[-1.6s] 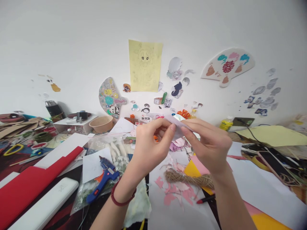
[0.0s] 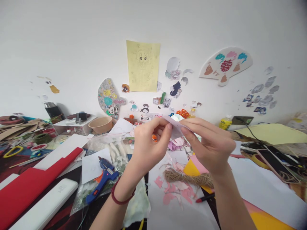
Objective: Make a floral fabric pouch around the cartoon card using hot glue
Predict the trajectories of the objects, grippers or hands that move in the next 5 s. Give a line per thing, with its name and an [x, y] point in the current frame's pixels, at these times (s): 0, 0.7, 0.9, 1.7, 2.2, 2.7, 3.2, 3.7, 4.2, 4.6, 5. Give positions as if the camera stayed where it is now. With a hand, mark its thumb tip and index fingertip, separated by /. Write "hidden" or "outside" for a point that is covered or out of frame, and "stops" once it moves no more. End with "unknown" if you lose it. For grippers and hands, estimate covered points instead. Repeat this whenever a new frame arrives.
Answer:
left hand: [174, 126]/[174, 132] [171, 124]/[168, 128] [172, 126]/[170, 130] [167, 121]/[163, 120] [173, 126]/[175, 130] [171, 127]/[173, 130] [173, 126]/[174, 131] [175, 126]/[175, 131] [174, 128]/[176, 133] stops
right hand: [184, 129]/[176, 128] [180, 129]/[179, 129] [181, 128]/[179, 132] [181, 128]/[179, 134] [181, 129]/[175, 128] stops

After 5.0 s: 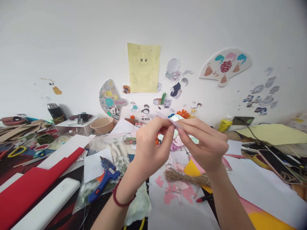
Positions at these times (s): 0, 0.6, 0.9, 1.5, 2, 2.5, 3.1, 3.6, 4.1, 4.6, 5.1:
white card with green cartoon character: [174, 122] [172, 120] [171, 121] [171, 120] [177, 120] [173, 122] [174, 123] [176, 121] [171, 121] [181, 123] [173, 130]
small white tape backing strip: hidden hidden hidden hidden [166, 122] [163, 122] [165, 123] [177, 122] [170, 126] hidden hidden
left hand: [173, 128]/[175, 133] [173, 127]/[175, 132] [172, 127]/[174, 132] [169, 128]/[171, 133] [160, 122]/[162, 126] [159, 123]/[160, 126] [160, 124]/[162, 127] [149, 120]/[152, 122] [173, 127]/[165, 130] [149, 127]/[153, 129] [165, 129]/[165, 137]
right hand: [181, 130]/[173, 127] [179, 129]/[173, 129] [178, 130]/[173, 130] [179, 128]/[176, 132] [188, 120]/[185, 124] [181, 122]/[179, 120] [186, 118]/[187, 132] [184, 121]/[187, 130] [177, 121]/[180, 128] [184, 120]/[186, 124] [178, 128]/[176, 125]

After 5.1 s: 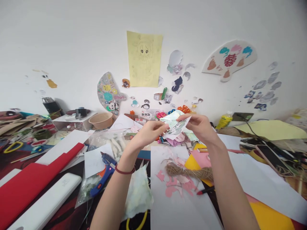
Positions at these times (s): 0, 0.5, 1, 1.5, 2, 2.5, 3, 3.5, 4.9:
white card with green cartoon character: [176, 125] [169, 127] [130, 165] [118, 188] [111, 194] [107, 216] [126, 221] [135, 211] [154, 215]
small pale green floral fabric piece: [137, 193] [137, 193] [133, 201] [135, 196] [137, 192] [146, 219] [164, 210] [165, 202] [164, 196]
left hand: [168, 124]/[168, 132] [159, 125]/[158, 128] [120, 173]/[117, 175] [107, 195]/[108, 196] [99, 204]/[99, 204] [93, 229]/outside outside [120, 220]/[119, 222] [139, 225]/[142, 228]
right hand: [182, 123]/[179, 120] [187, 121]/[185, 113] [144, 170]/[149, 171] [146, 178]/[149, 182] [150, 178]/[152, 182] [156, 187]/[162, 191] [179, 197]/[184, 205] outside/[166, 207] [169, 204]/[162, 184]

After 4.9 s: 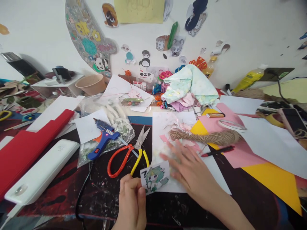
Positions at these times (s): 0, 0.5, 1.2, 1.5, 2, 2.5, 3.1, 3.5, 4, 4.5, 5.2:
white card with green cartoon character: [155, 177] [155, 177] [154, 177] [154, 176] [153, 177] [132, 173] [161, 159] [156, 157] [156, 157] [159, 158] [171, 162]
small pale green floral fabric piece: [166, 161] [169, 163] [169, 163] [168, 165] [168, 163] [168, 163] [172, 164] [171, 163] [170, 163] [172, 164] [175, 165]
left hand: [139, 186]/[143, 186] [139, 185]/[142, 187] [140, 185]/[141, 186] [140, 184]/[140, 187] [138, 186]/[141, 187] [122, 182]/[125, 180] [149, 165]/[149, 170] [146, 165]/[146, 170] [146, 165]/[146, 170] [149, 164]/[149, 170] [161, 160]/[159, 169]
right hand: [171, 166]/[164, 149] [174, 162]/[166, 146] [174, 150]/[171, 150] [165, 152]/[167, 154] [181, 139]/[179, 145] [226, 173]/[229, 181] [197, 173]/[178, 165] [192, 169]/[185, 164] [179, 159]/[181, 165] [199, 166]/[197, 168] [192, 172]/[187, 168]

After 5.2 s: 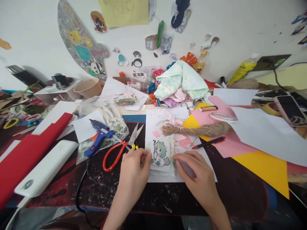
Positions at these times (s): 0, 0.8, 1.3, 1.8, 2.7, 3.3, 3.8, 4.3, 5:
white card with green cartoon character: [161, 155] [161, 155] [162, 155] [161, 154] [160, 156] [160, 150] [159, 142] [178, 35] [187, 43]
small pale green floral fabric piece: [162, 157] [161, 156] [162, 156] [166, 153] [161, 159] [160, 164] hidden [185, 10] [196, 15]
left hand: [150, 153]/[149, 161] [149, 154]/[148, 160] [151, 154]/[148, 160] [169, 167]/[168, 151] [150, 173]/[156, 161] [146, 160]/[142, 139] unknown
right hand: [179, 162]/[174, 159] [184, 163]/[170, 157] [185, 162]/[172, 158] [187, 162]/[175, 161] [172, 155]/[177, 161] [172, 155]/[178, 150] unknown

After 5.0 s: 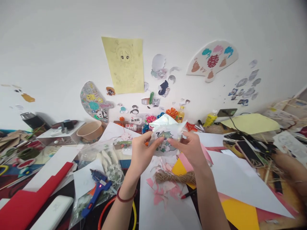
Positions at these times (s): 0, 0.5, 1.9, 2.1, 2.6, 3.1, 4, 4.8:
white card with green cartoon character: [166, 142] [156, 144] [151, 140] [151, 140] [148, 137] [145, 130] hidden hidden
small pale green floral fabric piece: [168, 134] [159, 136] [153, 132] [154, 132] [150, 130] [147, 128] [156, 137] [152, 135]
left hand: [163, 137]/[155, 146] [154, 140]/[146, 149] [148, 137]/[139, 145] [150, 137]/[143, 145] [144, 133]/[143, 140] [145, 133]/[146, 139] [145, 134]/[145, 128] [146, 135]/[140, 124]
right hand: [168, 139]/[169, 137] [159, 142]/[159, 141] [151, 144]/[152, 142] [152, 144]/[155, 145] [156, 140]/[161, 145] [147, 139]/[149, 127] [157, 136]/[155, 135] [153, 136]/[152, 138]

